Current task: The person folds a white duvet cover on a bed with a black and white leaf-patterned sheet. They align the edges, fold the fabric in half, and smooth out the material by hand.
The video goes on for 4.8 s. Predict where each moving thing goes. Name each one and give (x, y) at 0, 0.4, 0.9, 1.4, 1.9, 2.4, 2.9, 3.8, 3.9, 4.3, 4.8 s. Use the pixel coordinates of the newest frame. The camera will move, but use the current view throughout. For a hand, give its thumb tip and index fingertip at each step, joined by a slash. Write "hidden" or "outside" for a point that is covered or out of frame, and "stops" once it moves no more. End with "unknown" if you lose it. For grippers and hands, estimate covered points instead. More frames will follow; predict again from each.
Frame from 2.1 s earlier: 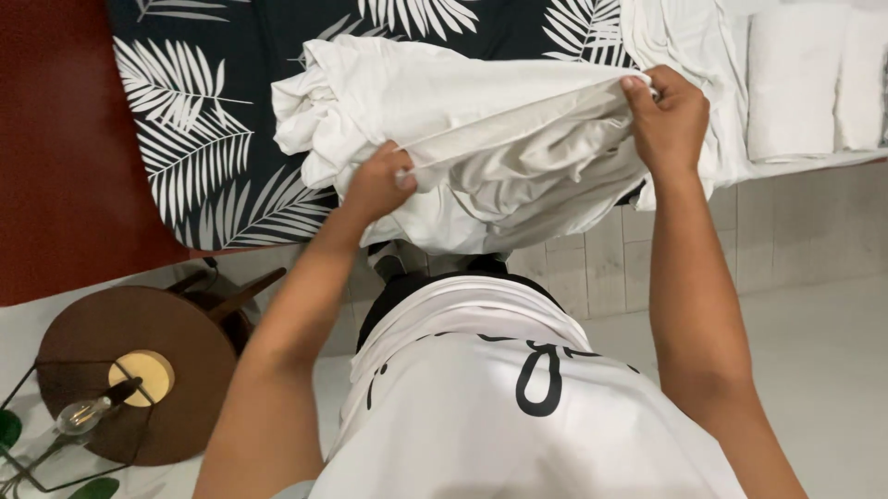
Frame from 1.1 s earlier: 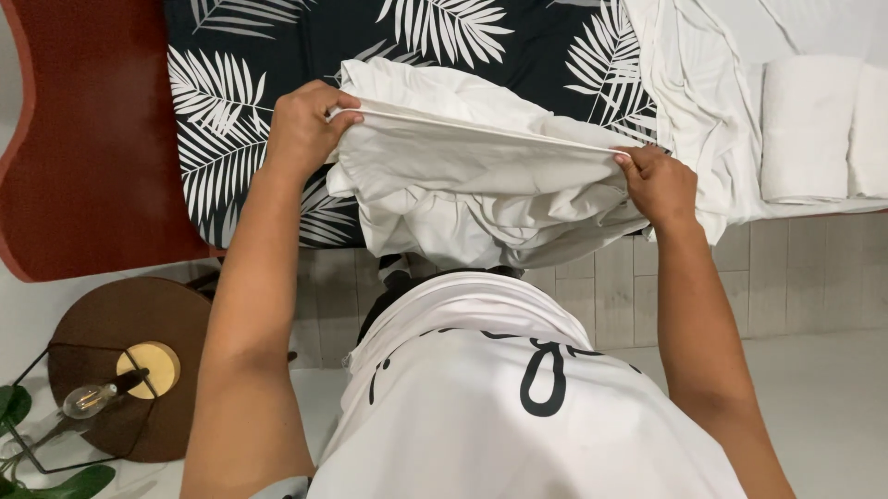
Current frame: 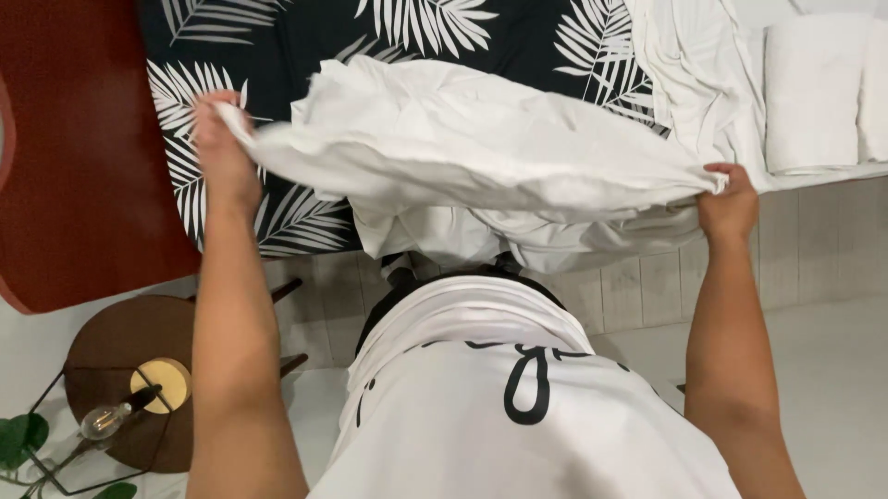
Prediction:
white duvet cover: (472, 155) (457, 155) (436, 177) (457, 149) outside (436, 117) (432, 66) outside outside (498, 89) (503, 93)
left hand: (239, 117)/(239, 106) (338, 225)/(333, 214) (371, 203)/(340, 215) (353, 105)/(364, 99) outside (350, 263)/(335, 255) (440, 147)/(400, 120) outside (246, 51)/(228, 22) (308, 234)/(297, 227) (211, 168)/(200, 161)
right hand: (697, 187)/(710, 171) (622, 231)/(635, 224) (527, 216)/(560, 217) (640, 57)/(620, 49) (632, 36)/(634, 35) (543, 242)/(559, 214) (549, 125)/(579, 127) outside outside (661, 171)/(671, 159) (834, 133)/(829, 124)

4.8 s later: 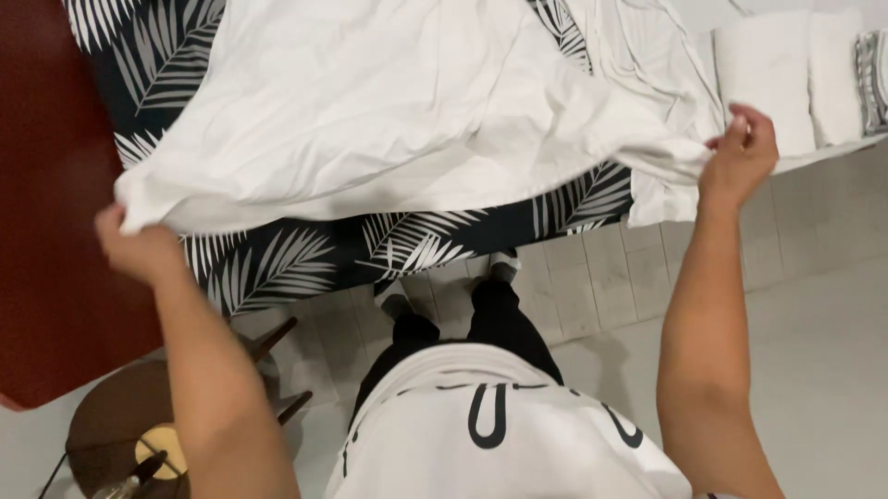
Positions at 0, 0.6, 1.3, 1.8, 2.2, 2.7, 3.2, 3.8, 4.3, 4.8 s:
white duvet cover: (409, 111) (401, 113) (404, 90) (409, 143) (365, 75) (402, 85) (386, 97) (391, 102) (398, 108) (397, 105)
left hand: (135, 217)/(121, 210) (330, 177)/(329, 121) (306, 99)/(299, 72) (295, 129)/(265, 146) (481, 154)/(440, 134) (423, 149)/(406, 137) (484, 203)/(500, 190) (504, 180)/(521, 161) (495, 172)/(494, 155) (483, 156)/(481, 140)
right hand: (748, 114)/(742, 105) (571, 144)/(560, 139) (761, 177)/(740, 166) (739, 83)/(703, 78) (442, 174)/(447, 170) (475, 186)/(483, 197) (538, 143)/(541, 101) (531, 183)/(537, 96) (543, 146)/(550, 141) (480, 187)/(487, 171)

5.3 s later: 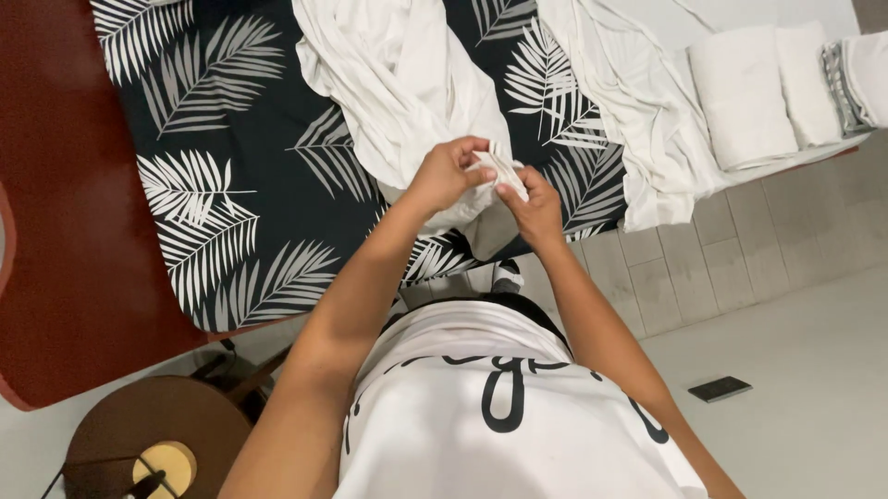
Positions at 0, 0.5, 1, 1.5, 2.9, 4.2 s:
white duvet cover: (409, 97) (413, 76) (408, 73) (412, 85) (427, 108) (437, 98)
left hand: (494, 170)/(492, 150) (510, 193)/(516, 185) (515, 180)/(530, 148) (520, 138)/(518, 122) (463, 174)/(457, 163) (446, 204)/(446, 191)
right hand: (501, 183)/(506, 183) (528, 180)/(528, 172) (526, 177)/(524, 168) (529, 134)/(528, 127) (550, 115)/(542, 113) (591, 106)/(580, 105)

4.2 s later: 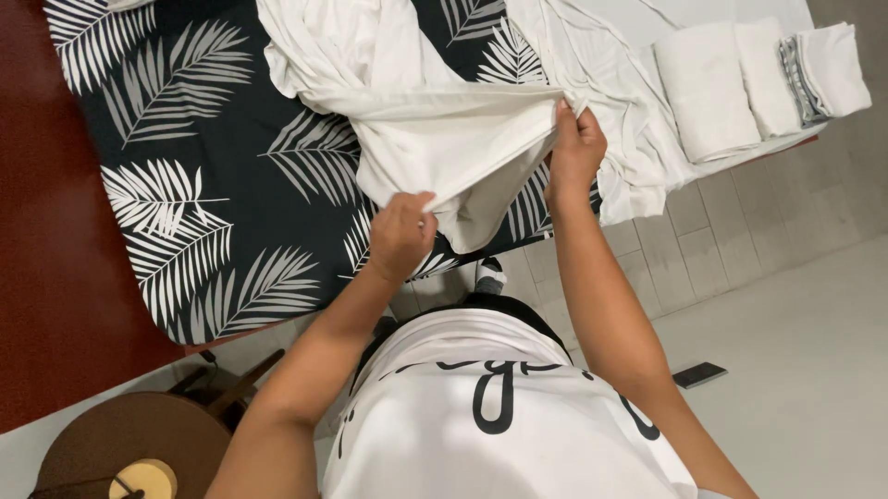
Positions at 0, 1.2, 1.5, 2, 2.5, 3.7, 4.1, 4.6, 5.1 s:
white duvet cover: (409, 104) (401, 107) (398, 114) (418, 142) (420, 147) (449, 186) (417, 147) (420, 148) (426, 146)
left hand: (424, 209)/(423, 196) (411, 204)/(408, 183) (416, 221)/(414, 212) (465, 250)/(467, 235) (467, 246)/(484, 237) (459, 128)/(464, 125) (436, 206)/(448, 195) (507, 217)/(518, 210) (509, 241)/(523, 254)
right hand: (563, 105)/(552, 104) (578, 113)/(575, 89) (573, 113)/(571, 107) (577, 198)/(579, 190) (540, 292)/(539, 278) (591, 334)/(587, 312) (596, 299)/(593, 284) (583, 322)/(578, 306) (570, 335)/(566, 314)

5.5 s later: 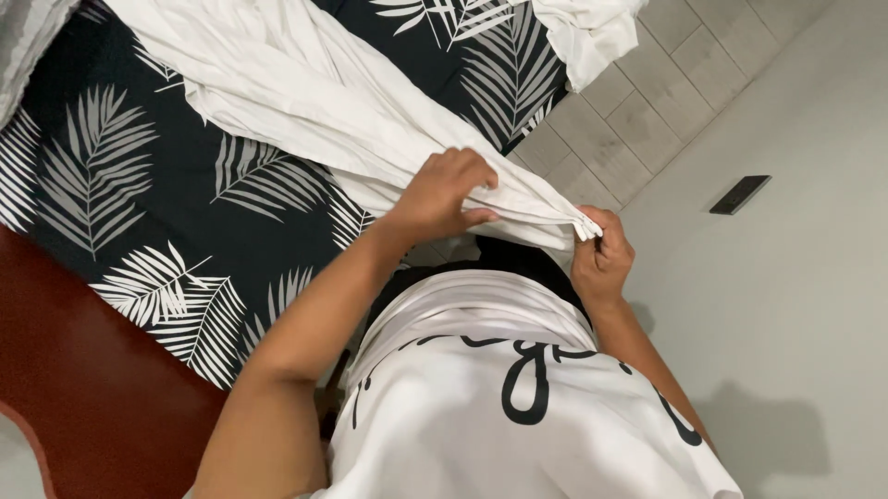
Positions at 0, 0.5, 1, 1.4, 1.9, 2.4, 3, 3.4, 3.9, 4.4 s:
white duvet cover: (340, 104) (352, 111) (330, 90) (345, 97) (314, 116) (347, 134) (345, 113) (343, 106) (345, 109) (338, 107)
left hand: (488, 210)/(493, 184) (422, 188)/(434, 163) (429, 78)/(403, 88) (442, 159)/(465, 167) (351, 153)/(359, 145) (418, 182)/(411, 175) (445, 143)/(449, 143) (405, 188)/(408, 153) (410, 177)/(413, 150) (418, 172)/(411, 152)
right hand: (580, 219)/(581, 210) (585, 223)/(589, 213) (572, 262)/(551, 234) (564, 283)/(538, 253) (578, 240)/(559, 213) (587, 233)/(576, 219) (578, 274)/(563, 248) (605, 242)/(597, 226) (602, 242)/(594, 226) (592, 276)/(577, 249)

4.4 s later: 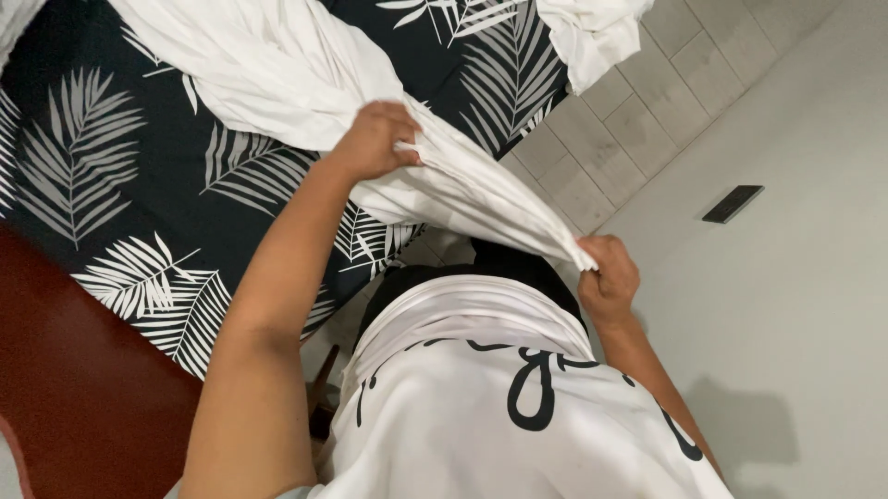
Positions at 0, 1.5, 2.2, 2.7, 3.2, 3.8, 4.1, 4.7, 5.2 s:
white duvet cover: (340, 90) (280, 136) (266, 144) (404, 159) (170, 203) (260, 221) stops
left hand: (419, 160)/(413, 140) (348, 192)/(339, 181) (422, 217)/(426, 199) (278, 162)/(255, 143) (220, 274)/(179, 264) (340, 252)/(336, 237) (374, 224)/(371, 190) (343, 212)/(341, 204) (327, 186)/(333, 172)
right hand: (594, 265)/(581, 237) (556, 54)/(542, 73) (504, 215)/(484, 202) (613, 26)/(596, 18) outside (477, 125)/(454, 118) (490, 138)/(474, 132) (496, 155)/(476, 149) (505, 165)/(482, 158)

